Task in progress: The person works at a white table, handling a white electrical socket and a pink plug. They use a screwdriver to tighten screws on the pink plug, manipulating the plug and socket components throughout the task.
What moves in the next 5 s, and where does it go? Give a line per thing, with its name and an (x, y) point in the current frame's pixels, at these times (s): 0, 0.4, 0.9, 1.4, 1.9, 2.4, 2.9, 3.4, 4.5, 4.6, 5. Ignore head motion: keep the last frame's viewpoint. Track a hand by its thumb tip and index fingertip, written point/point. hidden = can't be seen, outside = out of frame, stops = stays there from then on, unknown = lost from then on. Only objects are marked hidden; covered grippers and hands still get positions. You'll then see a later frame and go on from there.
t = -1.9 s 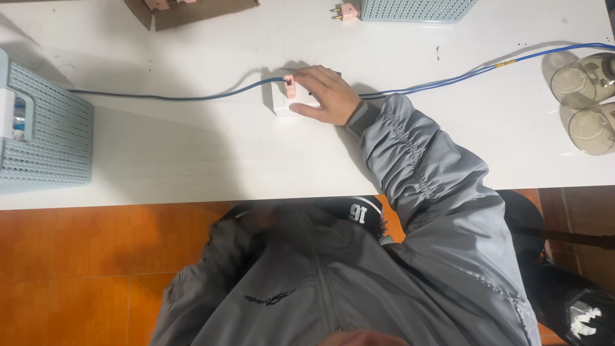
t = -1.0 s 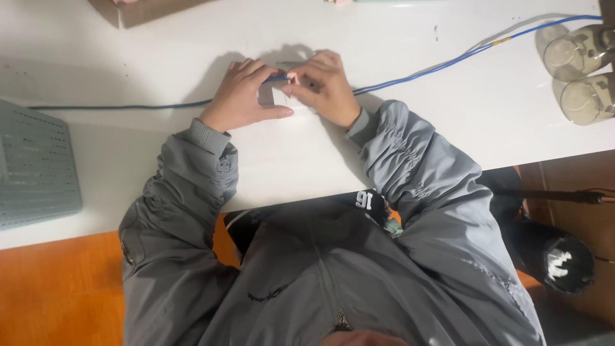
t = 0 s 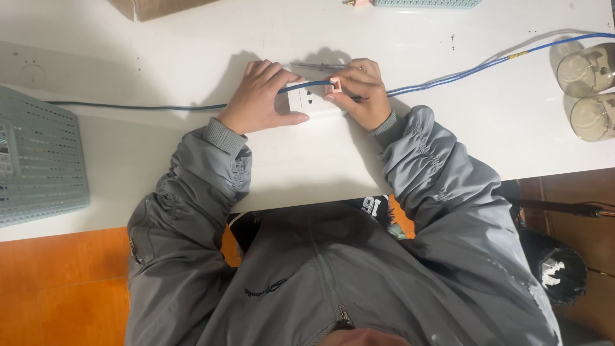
right hand: (327, 96)/(326, 83) (322, 95)/(325, 80) (315, 106)/(314, 80) stops

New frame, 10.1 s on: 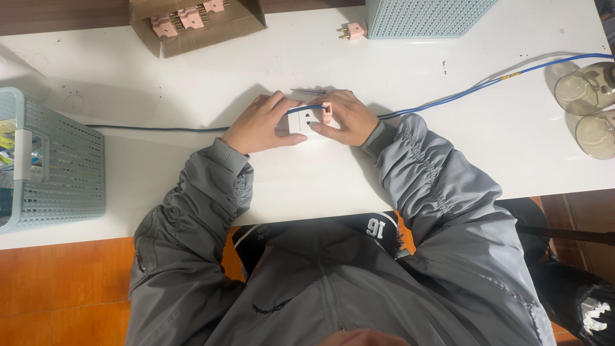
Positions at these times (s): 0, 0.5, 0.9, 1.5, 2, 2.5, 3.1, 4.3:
pink plug with blue cable: (328, 112) (327, 113) (328, 113) (328, 113) (327, 111) (327, 108) (323, 117) (263, 68)
left hand: (302, 142)/(298, 106) (302, 143)/(298, 107) (302, 142)/(298, 107) (302, 142)/(298, 107) (303, 141)/(300, 106) (306, 140)/(302, 101) (306, 140)/(303, 103) (241, 69)/(249, 72)

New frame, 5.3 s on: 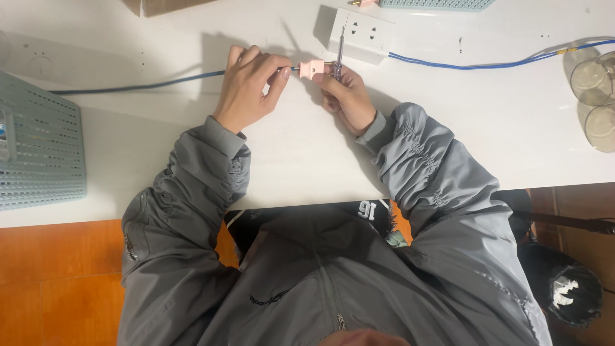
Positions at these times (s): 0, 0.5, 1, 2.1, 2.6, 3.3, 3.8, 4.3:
pink plug with blue cable: (312, 69) (301, 90) (303, 93) (305, 100) stops
clear-handled screwdriver: (339, 58) (308, 96) hidden (308, 81) (315, 85) stops
left hand: (284, 66)/(286, 68) (297, 96)/(295, 86) (309, 100)/(297, 90) (315, 106)/(302, 95) (315, 109)/(298, 99) (311, 112)/(298, 100) stops
right hand: (314, 76)/(320, 80) (305, 91)/(306, 83) (336, 61)/(347, 63) (300, 86)/(298, 70) (318, 85)/(307, 77) (315, 88)/(308, 70) stops

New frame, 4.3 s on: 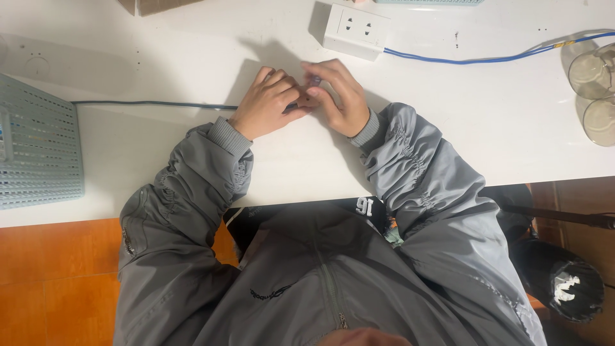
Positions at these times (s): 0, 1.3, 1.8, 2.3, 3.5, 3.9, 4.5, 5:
pink plug with blue cable: (307, 99) (307, 100) (306, 97) (296, 87) hidden hidden (300, 99) (299, 104)
clear-handled screwdriver: (314, 83) (316, 86) (315, 78) (346, 67) (349, 93) (331, 77) (336, 89) (342, 86)
left hand: (308, 109)/(297, 98) (309, 111)/(304, 98) (310, 106)/(299, 94) (287, 79)/(297, 72) unknown
right hand: (311, 89)/(305, 69) (309, 90)/(306, 70) (314, 86)/(310, 68) (334, 67)/(346, 65) (317, 100)/(310, 96) (301, 86)/(294, 78) (299, 109)/(302, 92) (306, 101)/(307, 83)

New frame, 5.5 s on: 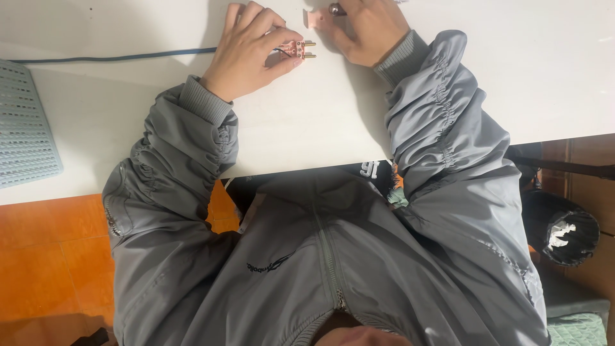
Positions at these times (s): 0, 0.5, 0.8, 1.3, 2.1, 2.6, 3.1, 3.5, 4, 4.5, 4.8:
clear-handled screwdriver: (345, 9) (327, 20) (314, 16) (318, 13) (308, 20) (307, 16) (312, 15) outside (338, 15) (319, 38) (316, 42)
left hand: (301, 58)/(297, 42) (300, 56)/(296, 45) (301, 58)/(292, 46) (303, 57)/(294, 46) (301, 56)/(288, 51) (299, 57)/(290, 50) (302, 57)/(292, 48) (263, 25)/(257, 16) (262, 28)/(258, 7) (289, 62)/(287, 55) (290, 61)/(285, 57)
right hand: (331, 25)/(339, 14) outside/(329, 10) (311, 13)/(314, 8) (305, 16)/(323, 9) (300, 22)/outside (304, 22)/outside (312, 18)/outside (325, 12)/outside (307, 23)/(317, 10) (294, 45)/(307, 38) (300, 45)/(300, 41)

